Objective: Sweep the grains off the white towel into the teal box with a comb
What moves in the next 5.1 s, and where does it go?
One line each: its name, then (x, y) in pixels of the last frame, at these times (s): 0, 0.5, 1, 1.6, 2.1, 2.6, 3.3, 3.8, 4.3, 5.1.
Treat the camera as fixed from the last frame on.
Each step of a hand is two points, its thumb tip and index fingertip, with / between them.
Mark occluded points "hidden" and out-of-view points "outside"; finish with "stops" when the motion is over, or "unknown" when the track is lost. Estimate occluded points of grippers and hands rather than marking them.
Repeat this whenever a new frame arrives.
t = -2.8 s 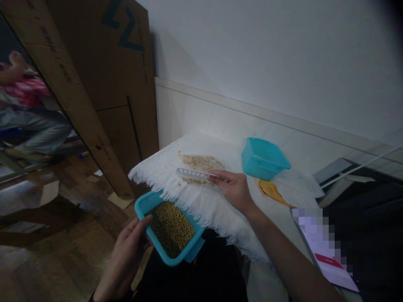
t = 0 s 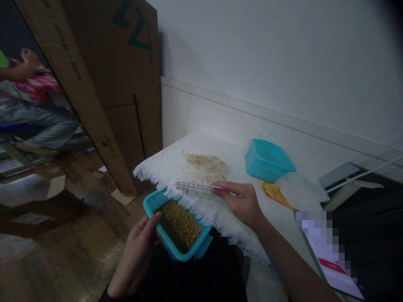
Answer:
white plastic comb: (200, 188) (211, 177) (208, 181) (209, 181) (209, 184) (209, 185) (213, 186) (216, 202) (227, 173) (229, 181)
right hand: (213, 191)/(208, 187) (224, 180)/(221, 176) (219, 181)/(217, 178) (220, 181)/(217, 178) (219, 183)/(218, 180) (218, 184)/(218, 180) (224, 186)/(224, 182) (233, 201)/(231, 200) (236, 174)/(236, 172) (241, 182)/(241, 178)

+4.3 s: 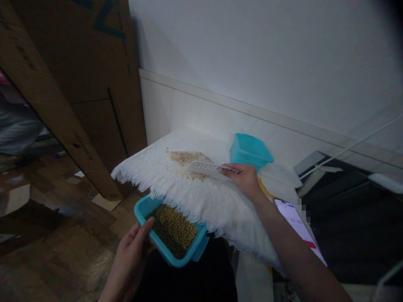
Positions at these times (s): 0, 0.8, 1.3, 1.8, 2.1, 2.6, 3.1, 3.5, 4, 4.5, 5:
white plastic comb: (210, 169) (213, 176) (212, 178) (213, 182) (213, 183) (211, 181) (211, 187) (213, 188) (218, 189) (233, 200) (226, 198)
right hand: (219, 169)/(219, 167) (224, 177)/(224, 173) (222, 178)/(222, 175) (223, 182)/(224, 179) (223, 182)/(223, 180) (222, 181)/(221, 179) (222, 186)/(222, 183) (225, 188)/(224, 185) (231, 188)/(230, 185) (249, 200)/(244, 198) (241, 203)/(236, 201)

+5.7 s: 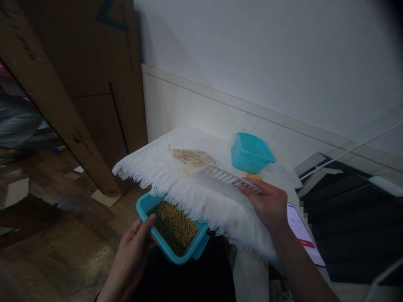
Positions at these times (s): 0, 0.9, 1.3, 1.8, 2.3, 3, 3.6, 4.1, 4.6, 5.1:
white plastic comb: (225, 181) (226, 172) (226, 171) (226, 179) (228, 182) (234, 185) (239, 188) (231, 191) (240, 192) (248, 214)
teal box with yellow beans: (173, 226) (175, 228) (175, 228) (174, 228) (174, 228) (176, 228) (176, 228) (177, 229) (179, 230) (182, 232)
left hand: (160, 214)/(160, 222) (162, 214)/(162, 216) (162, 215)/(161, 219) (163, 216)/(161, 222) (162, 214)/(160, 219) (163, 216)/(161, 221) (163, 216)/(163, 217) (164, 216)/(165, 219) (166, 215)/(165, 225) (169, 217)/(168, 224)
right hand: (237, 184)/(236, 181) (238, 172)/(238, 171) (236, 171)/(236, 171) (238, 179)/(237, 178) (239, 183)/(239, 181) (247, 186)/(247, 185) (251, 191)/(249, 189) (245, 192)/(243, 192) (253, 196)/(251, 194) (265, 219)/(257, 217)

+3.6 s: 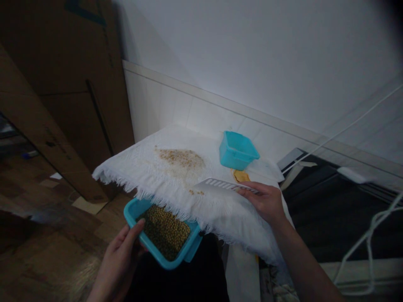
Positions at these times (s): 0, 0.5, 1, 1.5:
white plastic comb: (225, 186) (218, 189) (226, 190) (233, 210)
left hand: (149, 220)/(150, 221) (150, 220)/(151, 223) (152, 219)/(152, 229) (155, 221)/(155, 228)
right hand: (236, 188)/(235, 186) (230, 190)/(228, 189) (238, 193)/(236, 191) (248, 214)/(242, 212)

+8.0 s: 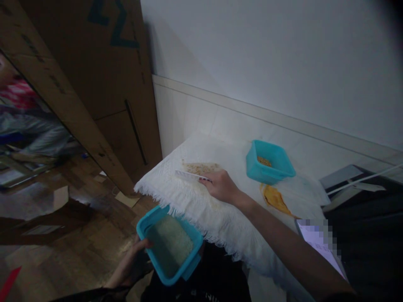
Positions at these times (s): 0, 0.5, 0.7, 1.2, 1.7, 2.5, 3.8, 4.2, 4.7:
white plastic comb: (192, 178) (178, 171) (176, 179) (163, 168) (161, 179) (145, 204) (156, 216) (222, 177) (249, 204)
teal box with white rice: (171, 244) (162, 237) (159, 234) (150, 226) (151, 225) (159, 225) (169, 233) (168, 233) (182, 241)
right hand: (200, 180)/(200, 186) (187, 174)/(187, 178) (184, 181)/(183, 185) (173, 170)/(172, 173) (172, 181)/(169, 184) (158, 207)/(154, 208) (169, 219)/(164, 220) (229, 179)/(229, 173) (259, 209)/(253, 203)

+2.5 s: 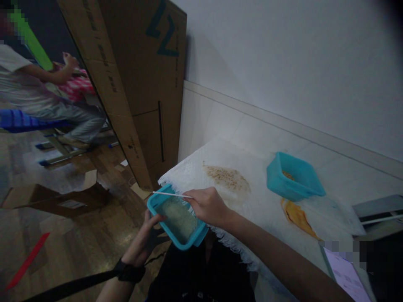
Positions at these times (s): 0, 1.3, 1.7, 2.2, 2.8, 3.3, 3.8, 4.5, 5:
white plastic comb: (172, 195) (183, 207) (249, 182) (273, 214) (261, 205) (252, 215) (261, 237) (263, 224) (245, 264)
teal box with white rice: (179, 217) (188, 227) (187, 227) (199, 237) (203, 240) (205, 240) (206, 241) stops
left hand: (167, 213)/(162, 204) (177, 221)/(173, 211) (178, 221)/(172, 212) (191, 232)/(185, 220) (195, 232)/(190, 216) (198, 237)/(190, 218) (200, 235)/(191, 221) (200, 239)/(194, 226) (199, 238)/(192, 225)
right hand: (184, 199)/(179, 200) (195, 212)/(189, 213) (258, 184)/(257, 179) (284, 221)/(277, 214) (273, 211)/(267, 206) (272, 226)/(263, 219) (283, 258)/(270, 248) (282, 237)/(270, 230) (277, 290)/(261, 279)

